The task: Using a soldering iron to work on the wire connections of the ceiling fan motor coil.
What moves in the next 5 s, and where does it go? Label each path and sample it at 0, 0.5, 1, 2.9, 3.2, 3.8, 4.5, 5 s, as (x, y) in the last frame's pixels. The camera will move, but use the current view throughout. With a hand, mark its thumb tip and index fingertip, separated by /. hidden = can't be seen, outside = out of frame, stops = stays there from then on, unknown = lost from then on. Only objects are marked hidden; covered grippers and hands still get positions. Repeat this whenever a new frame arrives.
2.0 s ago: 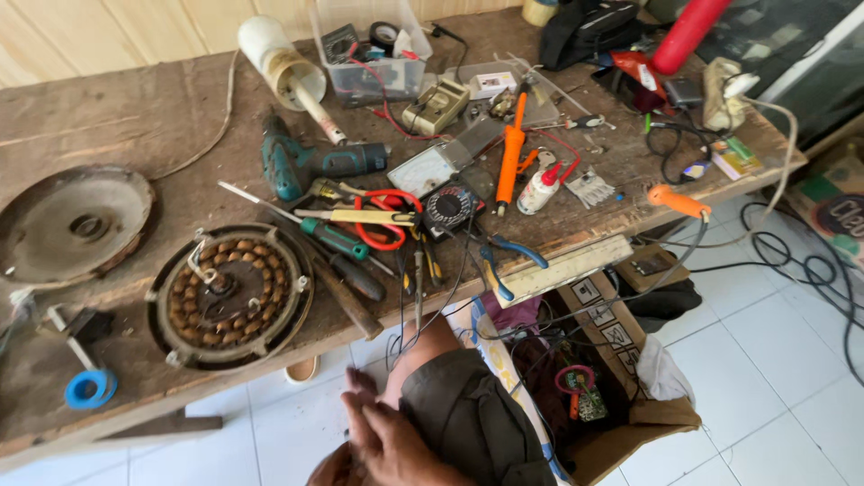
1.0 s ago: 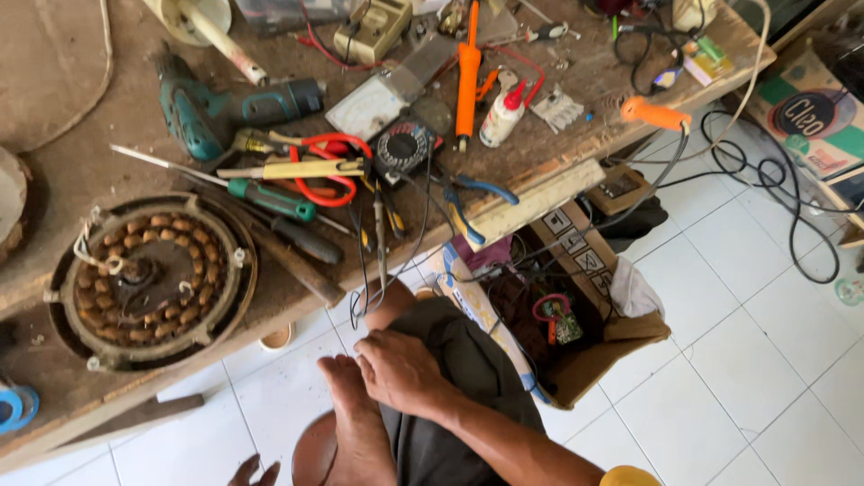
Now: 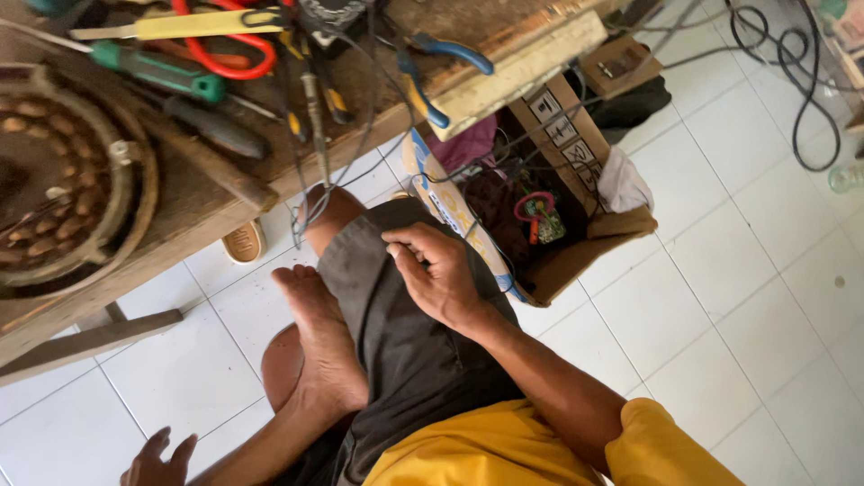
left hand: (276, 337)/(269, 338) (293, 272)/(313, 286) (274, 316)/(292, 321) (282, 301)/(295, 305) (283, 287)/(292, 284) (266, 316)/(279, 316) (267, 319)/(281, 324) (280, 293)/(298, 297)
right hand: (394, 255)/(383, 247) (511, 240)/(520, 238) (481, 234)/(476, 228) (526, 220)/(520, 201) (551, 154)/(552, 149) (499, 227)/(496, 216) (490, 236)/(485, 229) (550, 219)/(561, 229)

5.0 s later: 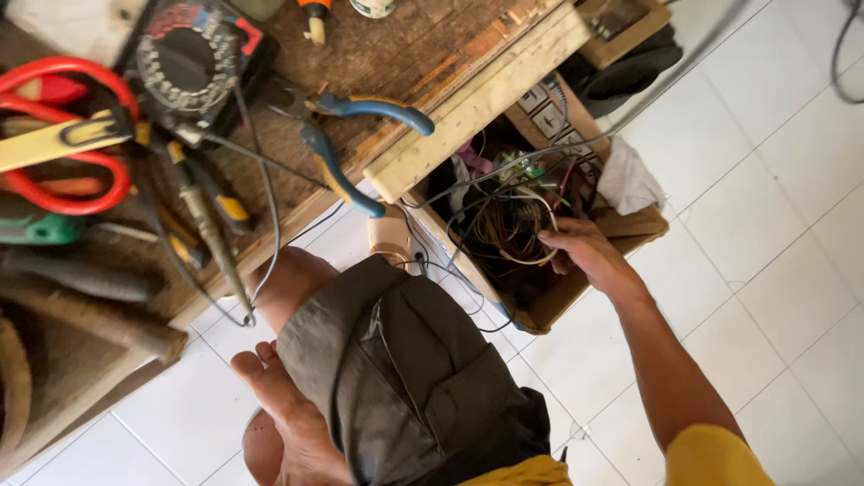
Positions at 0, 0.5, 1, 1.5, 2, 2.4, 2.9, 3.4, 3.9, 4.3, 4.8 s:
tangled bundle of colored wires: (520, 213) (549, 229) (556, 270) (556, 277) (508, 315) (478, 330) (472, 308) (482, 309) stops
left hand: (244, 366)/(264, 367) (300, 420)/(285, 371) (538, 267)/(538, 249) (473, 307)/(488, 298) (478, 375)/(498, 365) (407, 389)/(399, 347) (441, 367)/(432, 352) (415, 353)/(412, 342) (423, 343)/(395, 342) (404, 360)/(400, 344) (411, 356)/(395, 347)
right hand: (539, 240)/(552, 252) (599, 262)/(600, 271) (608, 317)/(605, 315) (624, 280)/(624, 292) (523, 348)/(531, 297) (506, 324)/(502, 319) (479, 323)/(475, 313) (504, 309)/(501, 304) (507, 301)/(507, 298) stops

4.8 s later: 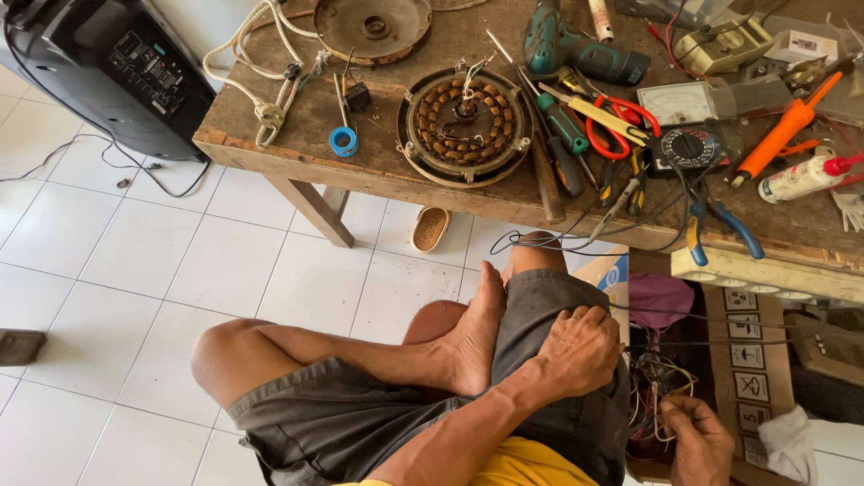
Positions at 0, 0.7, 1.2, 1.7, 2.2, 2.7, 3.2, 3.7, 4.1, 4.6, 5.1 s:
red-handled scissors: (607, 121) (607, 121) (607, 121) (607, 121) (607, 121) (607, 121) (613, 116) (640, 104) (796, 331) (682, 434) (701, 429)
yellow utility knife: (599, 116) (599, 116) (599, 116) (599, 116) (599, 116) (597, 111) (673, 74) (668, 99) stops
tangled bundle of colored wires: (659, 394) (658, 393) (665, 374) (661, 377) (654, 383) (658, 390) (657, 393) (648, 388) (661, 387) (683, 383) (659, 391)
left hand: (623, 354)/(609, 344) (605, 352)/(604, 343) (608, 348)/(637, 313) (631, 391)/(625, 389) (620, 393)/(625, 389) (622, 399)/(636, 407) (620, 401)/(638, 405) (612, 392)/(631, 397) (623, 379)/(634, 381) (655, 374)/(672, 385) (661, 375)/(673, 381)
right hand: (668, 410)/(670, 407) (666, 410)/(668, 407) (654, 388)/(656, 385) (633, 396)/(633, 391) (646, 380)/(640, 375) (624, 142)/(631, 123) (633, 128)/(645, 113) (654, 140)/(652, 95) (771, 353)/(769, 315) (694, 429)/(648, 420) (698, 419)/(676, 432)

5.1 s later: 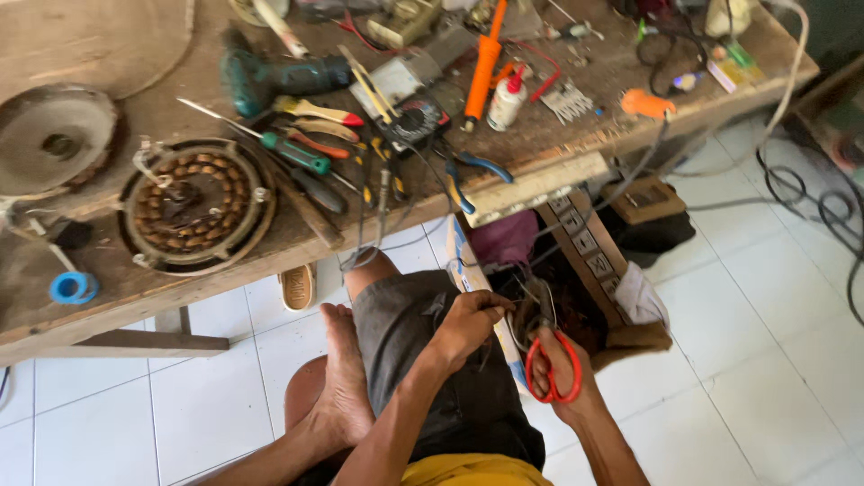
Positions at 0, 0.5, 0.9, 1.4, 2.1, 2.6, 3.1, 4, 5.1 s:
red-handled scissors: (548, 340) (465, 308) (367, 317) (297, 313) (282, 273) (248, 374) (281, 345) (289, 348) (293, 349)
short thin black wire piece: (494, 324) (411, 324) (336, 348) (280, 349) (236, 411) (165, 390) (213, 375) (188, 379) (209, 386)
left hand: (500, 316)/(512, 314) (404, 335)/(408, 341) (338, 363)/(342, 370) (287, 367)/(288, 376) (223, 371)/(232, 375) (133, 367)/(150, 368) (153, 393)/(157, 393) (166, 378)/(170, 373) (180, 374)/(185, 371)
right hand: (542, 333)/(535, 353) (442, 329)/(445, 297) (347, 348)/(348, 317) (287, 339)/(280, 317) (259, 295)/(265, 270) (237, 415)/(230, 369) (277, 364)/(266, 341) (283, 377)/(273, 348) (287, 378)/(276, 349)

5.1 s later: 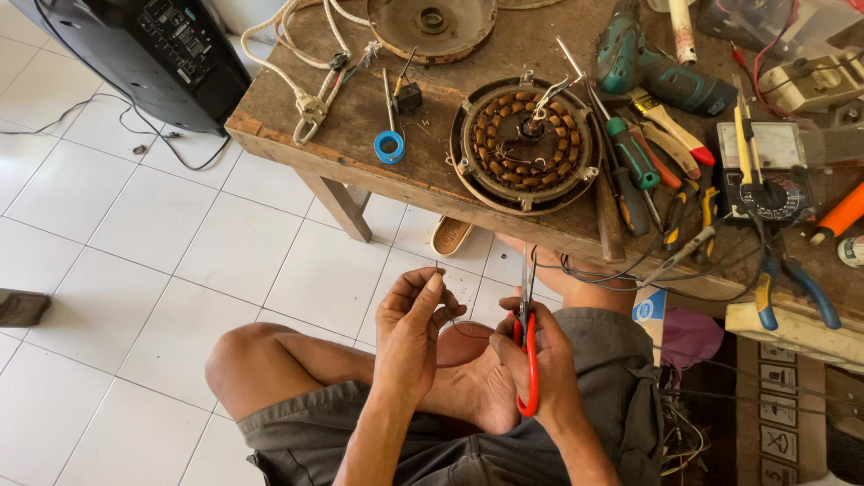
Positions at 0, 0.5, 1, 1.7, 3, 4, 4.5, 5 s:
red-handled scissors: (527, 331) (520, 333) (506, 328) (502, 331) (676, 293) (741, 163) stops
short thin black wire piece: (454, 313) (450, 308) (473, 301) (475, 305) (474, 318) (486, 256) (514, 272) (501, 297)
left hand: (440, 287)/(440, 285) (450, 287)/(452, 291) (479, 303)/(479, 315) (479, 313)/(473, 331) (469, 319)/(478, 322) (487, 268)/(490, 265) (509, 287)/(515, 285) (497, 296)/(496, 297)
right hand: (495, 346)/(502, 315) (485, 347)/(497, 314) (487, 344)/(497, 311) (496, 344)/(498, 315) (641, 284)/(660, 262) (675, 174)/(672, 164) (522, 278)/(521, 277) (496, 322)/(501, 305)

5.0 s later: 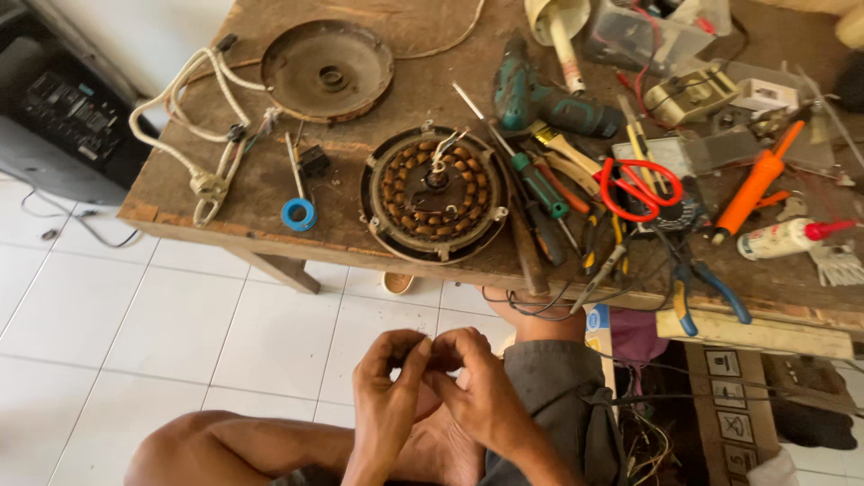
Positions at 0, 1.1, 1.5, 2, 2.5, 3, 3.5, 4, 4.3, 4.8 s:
short thin black wire piece: (431, 354) (421, 367) (429, 356) (379, 276) (324, 188) (329, 187) (326, 193) (327, 190) hidden hidden
small clear plastic bag of parts: hidden hidden hidden hidden hidden (685, 9) (664, 26) outside (611, 131) (477, 262)
right hand: (429, 382)/(431, 363) (445, 383)/(444, 379) (461, 363)/(469, 370) (527, 301)/(521, 318) (621, 166)/(620, 168) (684, 15)/(669, 7) (668, 34)/(665, 42) outside (642, 124)/(648, 99) (494, 274)/(490, 252)

